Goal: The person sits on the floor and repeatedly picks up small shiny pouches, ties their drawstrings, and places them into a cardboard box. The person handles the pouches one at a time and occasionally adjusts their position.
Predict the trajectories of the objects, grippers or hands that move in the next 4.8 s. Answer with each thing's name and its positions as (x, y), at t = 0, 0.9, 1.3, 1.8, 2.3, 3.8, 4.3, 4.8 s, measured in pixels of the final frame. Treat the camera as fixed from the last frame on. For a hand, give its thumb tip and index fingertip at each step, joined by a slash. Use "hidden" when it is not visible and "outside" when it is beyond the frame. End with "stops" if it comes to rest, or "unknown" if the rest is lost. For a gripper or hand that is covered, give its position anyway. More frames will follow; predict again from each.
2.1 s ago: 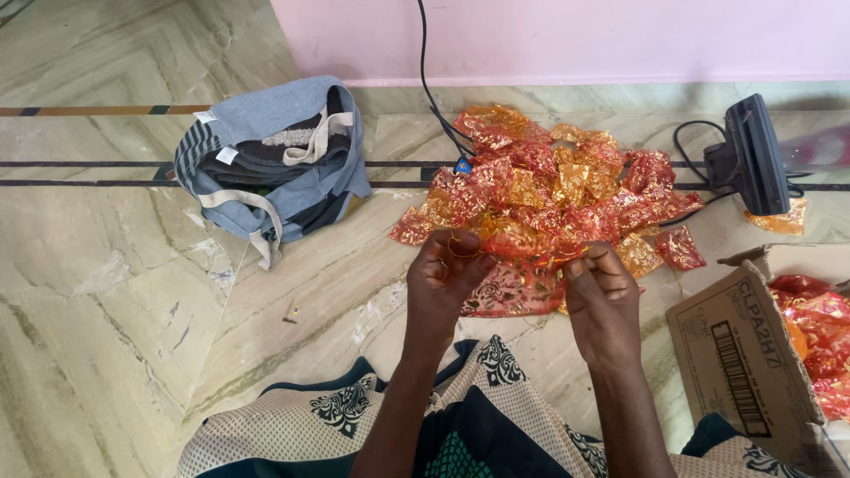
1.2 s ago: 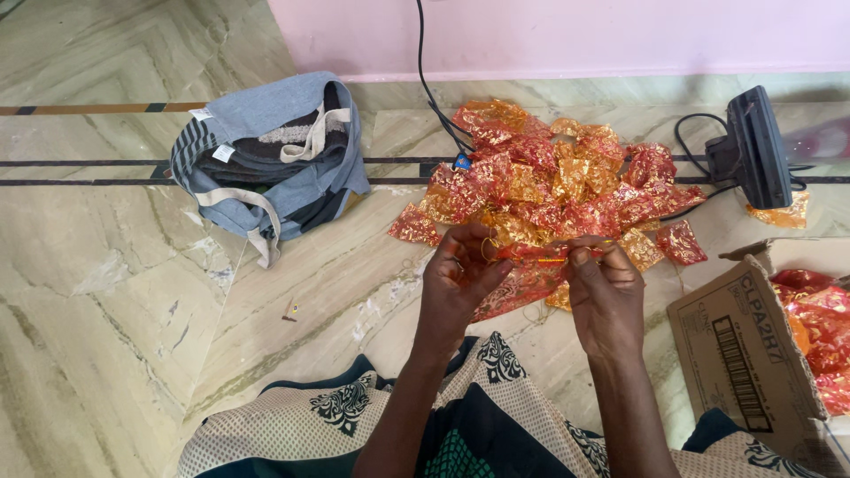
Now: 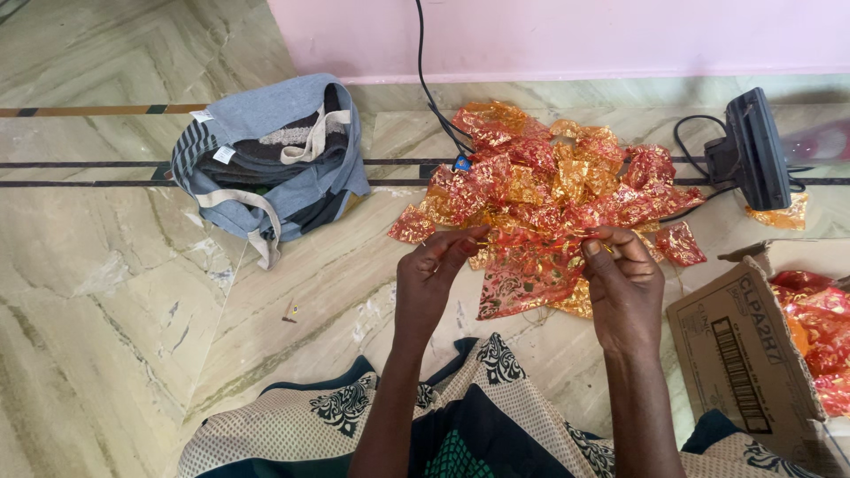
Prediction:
red and gold drawstring pouch: (529, 274) (509, 286) (495, 265) (498, 264) (517, 245) (736, 227) (835, 325) hidden
red and gold drawstring pouch: hidden hidden hidden hidden hidden (587, 219) (587, 219) (557, 222)
left hand: (469, 246)/(479, 230) (490, 256)/(492, 244) (460, 247)/(461, 232) (437, 239)/(442, 232) (400, 230)/(408, 231) (509, 274)/(513, 258) (461, 257)/(463, 247) (404, 250)/(409, 244)
right hand: (592, 245)/(595, 232) (576, 262)/(578, 227) (587, 252)/(584, 240) (617, 240)/(607, 232) (643, 232)/(636, 230) (806, 262)/(807, 255) (749, 278)/(765, 260) (502, 224)/(506, 214)

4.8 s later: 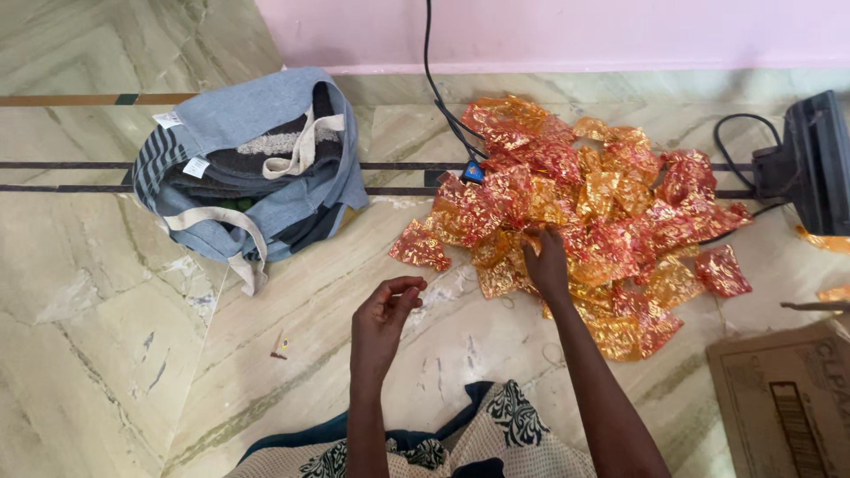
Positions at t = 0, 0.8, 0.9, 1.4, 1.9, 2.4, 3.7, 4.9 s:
red and gold drawstring pouch: (591, 250) (533, 245) (531, 309) (622, 475) (600, 442) (581, 417) (606, 461) (525, 424)
left hand: (414, 291)/(418, 282) (464, 299)/(462, 280) (503, 313)/(480, 286) (577, 345)/(567, 331) (536, 334)/(524, 316) (549, 339)/(533, 312) (567, 373)/(557, 335) (506, 302)/(521, 290)
right hand: (521, 241)/(526, 229) (582, 238)/(585, 207) (587, 271)/(584, 230) (669, 340)/(670, 316) (663, 335)/(669, 321) (637, 343)/(640, 318) (640, 340)/(633, 320) (582, 406)/(582, 391)

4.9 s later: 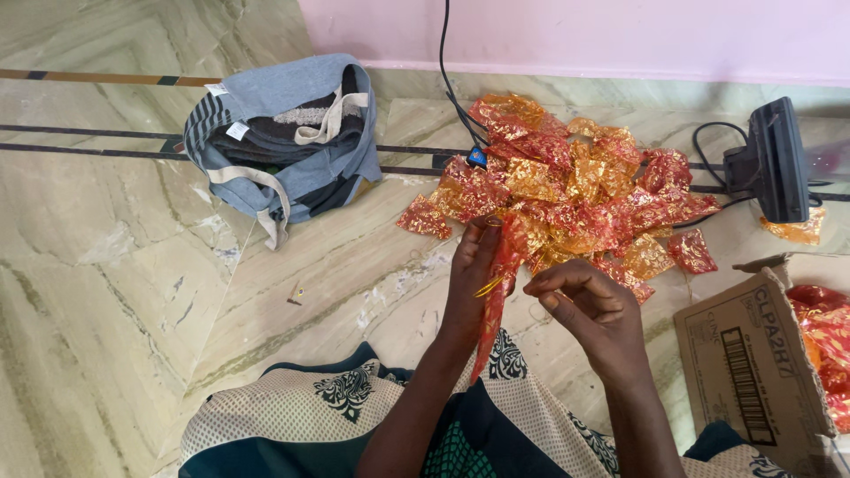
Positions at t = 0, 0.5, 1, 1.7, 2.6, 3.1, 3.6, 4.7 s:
red and gold drawstring pouch: (498, 285) (498, 293) (506, 287) (533, 260) (559, 272) (568, 288) (546, 262) (545, 282)
left hand: (491, 226)/(503, 222) (462, 231)/(459, 221) (455, 233)/(454, 224) (455, 225)/(451, 220) (435, 224)/(443, 221) (435, 220)/(447, 213) (420, 217)/(431, 210) (420, 216)/(429, 210)
right hand: (544, 299)/(545, 287) (543, 294)/(549, 267) (561, 284)/(578, 272) (631, 250)/(633, 245) (699, 249)/(694, 247) (717, 253)/(696, 229) (696, 254)/(665, 227) (701, 235)/(699, 230)

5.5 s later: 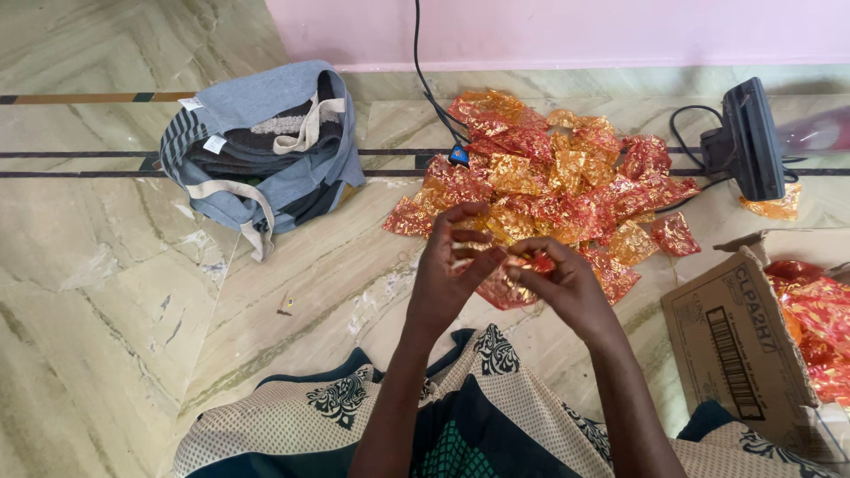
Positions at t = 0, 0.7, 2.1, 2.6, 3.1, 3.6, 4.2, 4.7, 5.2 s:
red and gold drawstring pouch: (505, 279) (822, 229) hidden hidden hidden hidden hidden hidden hidden
left hand: (499, 253)/(479, 212) (473, 250)/(468, 239) (295, 414)/(273, 387) (300, 419)/(308, 402) (273, 397)/(263, 365) (173, 435)/(148, 417) (278, 345)/(264, 318) (417, 333)/(410, 323) (419, 324)/(432, 310)
right hand: (518, 276)/(514, 256) outside (496, 398)/(525, 339) (481, 371)/(503, 357) (479, 304)/(490, 295) (466, 284)/(461, 277) (450, 369)/(439, 330) (490, 295)/(491, 299) (465, 356)/(470, 323)

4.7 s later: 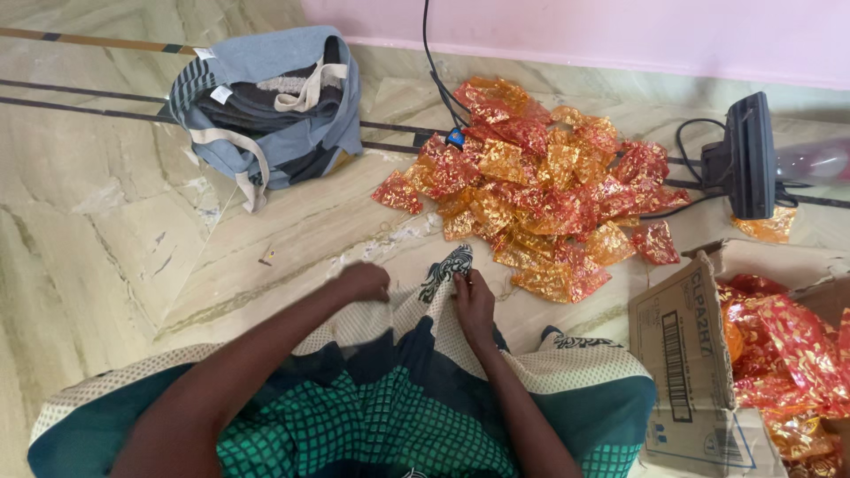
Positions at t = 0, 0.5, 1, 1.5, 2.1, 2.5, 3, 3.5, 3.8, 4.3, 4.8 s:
left hand: (386, 304)/(382, 294) (394, 300)/(409, 289) (416, 301)/(391, 295) (322, 286)/(303, 265) (316, 350)/(308, 338) (317, 365)/(316, 357) (386, 322)/(391, 320) (382, 293)/(369, 267) (357, 289)/(350, 291) (319, 378)/(319, 378) (382, 268)/(388, 257)
right hand: (457, 277)/(459, 282) (426, 334)/(437, 303) (389, 403)/(405, 378) (388, 436)/(392, 425) (406, 424)/(408, 416) (455, 301)/(457, 293) (401, 340)/(405, 330) (408, 315)/(411, 290) (429, 276)/(428, 267) (397, 331)/(395, 331) (469, 286)/(465, 279)

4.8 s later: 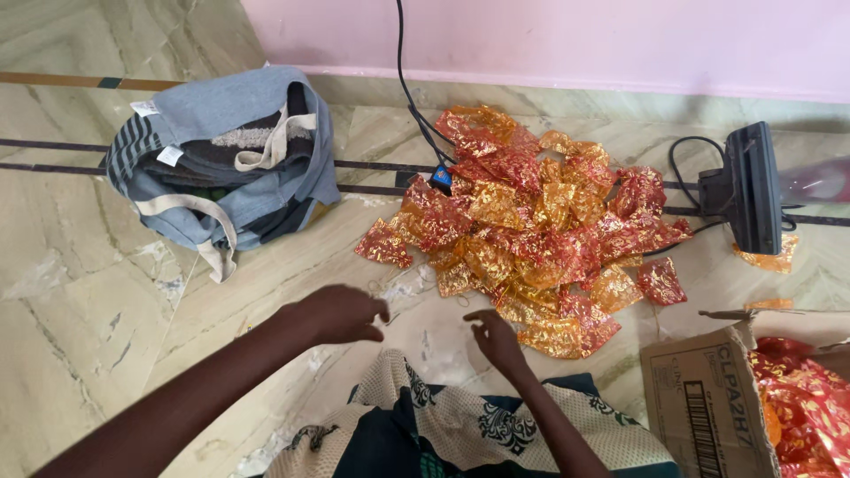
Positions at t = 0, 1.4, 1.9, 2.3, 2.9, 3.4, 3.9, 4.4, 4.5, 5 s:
red and gold drawstring pouch: (436, 216) (516, 310) (507, 353) (509, 376) (513, 339) (527, 333) (513, 346) (527, 339) (532, 335) (575, 329)
left hand: (378, 340)/(382, 322) (492, 301)/(492, 294) (504, 340)/(501, 325) (513, 339)/(508, 329) (490, 305)/(487, 302) (507, 334)/(503, 305) (492, 311)/(495, 305) (509, 315)/(511, 308) (509, 305)/(512, 298) (557, 291)/(559, 282)
right hand: (474, 328)/(467, 319) (529, 354)/(524, 332) (523, 350)/(531, 335) (533, 352)/(535, 341) (569, 345)/(558, 330) (589, 335)/(574, 326) (555, 357)/(551, 339) (576, 341)/(573, 335) (587, 334)/(584, 327) (638, 312)/(640, 311)

